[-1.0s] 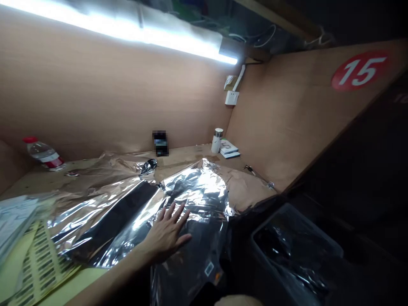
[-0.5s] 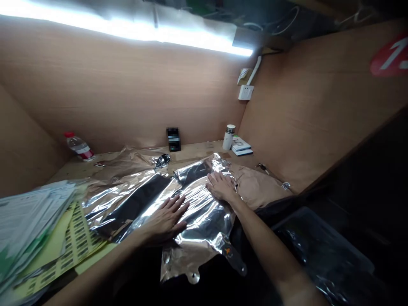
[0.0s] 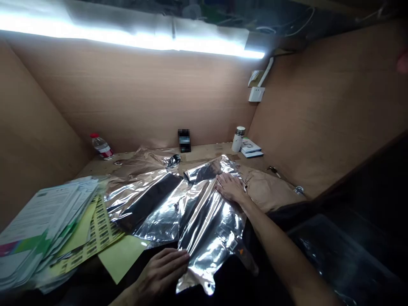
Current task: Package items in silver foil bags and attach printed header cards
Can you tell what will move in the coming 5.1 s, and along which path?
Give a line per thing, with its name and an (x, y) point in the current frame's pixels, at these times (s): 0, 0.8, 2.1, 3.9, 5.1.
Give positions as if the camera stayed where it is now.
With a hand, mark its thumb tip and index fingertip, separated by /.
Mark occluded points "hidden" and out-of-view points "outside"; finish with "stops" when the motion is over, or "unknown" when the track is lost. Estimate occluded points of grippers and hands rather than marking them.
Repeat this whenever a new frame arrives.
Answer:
silver foil balloon: (210, 221) (216, 217) (217, 181) (215, 191) (210, 196)
left hand: (182, 276)/(193, 268) (179, 202)/(176, 209) (201, 173)/(200, 167) (204, 203)/(203, 209) (197, 196)/(194, 194)
right hand: (216, 185)/(218, 176) (199, 270)/(191, 269) (240, 191)/(238, 194) (232, 206)/(231, 210) (229, 192)/(233, 197)

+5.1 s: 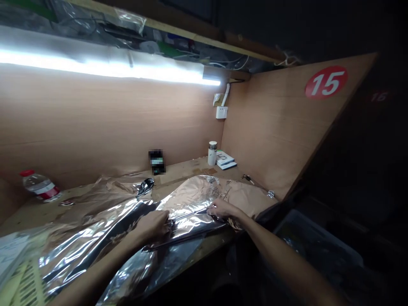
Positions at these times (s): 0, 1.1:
silver foil balloon: (190, 221) (187, 256)
left hand: (175, 225)/(171, 224) (176, 241)/(183, 242)
right hand: (210, 212)/(214, 216) (193, 231)/(192, 226)

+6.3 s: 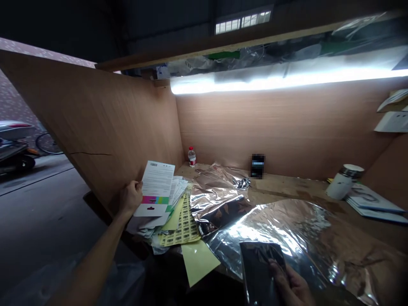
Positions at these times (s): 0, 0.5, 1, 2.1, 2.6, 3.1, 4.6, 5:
silver foil balloon: hidden (261, 264) (278, 269) (293, 296) (299, 292) (287, 284) hidden hidden
white printed card sleeve with rainbow stripe: (156, 189) (229, 242) (241, 245) hidden (246, 229) (245, 228) (277, 243) (277, 267)
left hand: (142, 182)/(141, 185) (217, 235)/(221, 234) (222, 242)/(242, 241) unknown

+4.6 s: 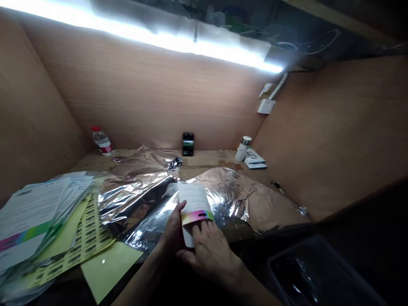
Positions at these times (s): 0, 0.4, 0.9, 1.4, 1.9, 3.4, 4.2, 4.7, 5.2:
white printed card sleeve with rainbow stripe: (194, 211) (196, 229) (195, 228) (196, 221) (196, 221) (189, 214) (180, 216) (180, 216) (190, 210)
left hand: (186, 199)/(191, 191) (195, 235)/(201, 220) (188, 277)/(191, 252) (190, 239)/(186, 248) (189, 239)/(187, 239) (198, 256)/(196, 234) (96, 278)/(102, 276) (92, 279)/(97, 279) unknown
right hand: (178, 253)/(190, 229) (200, 275)/(198, 250) (203, 264)/(198, 240) (204, 236)/(209, 239) (208, 240)/(206, 233) (201, 228)/(199, 219) (128, 262)/(117, 267) (129, 241)/(130, 246) (197, 219)/(200, 220)

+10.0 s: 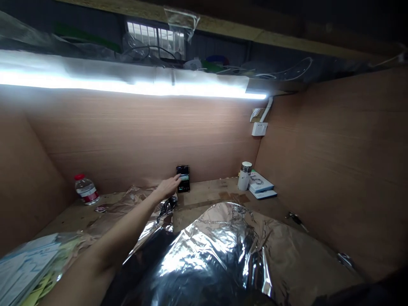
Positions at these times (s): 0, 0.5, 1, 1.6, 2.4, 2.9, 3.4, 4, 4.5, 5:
silver foil balloon: hidden hidden outside outside (326, 297) (303, 270) (324, 283) (338, 294) (306, 259) (238, 242)
left hand: (174, 185)/(181, 184) (241, 304)/outside outside outside (306, 237)/(304, 239) outside/(313, 283) outside/(331, 293) outside (281, 233)/(291, 244) (215, 239)/(210, 229)

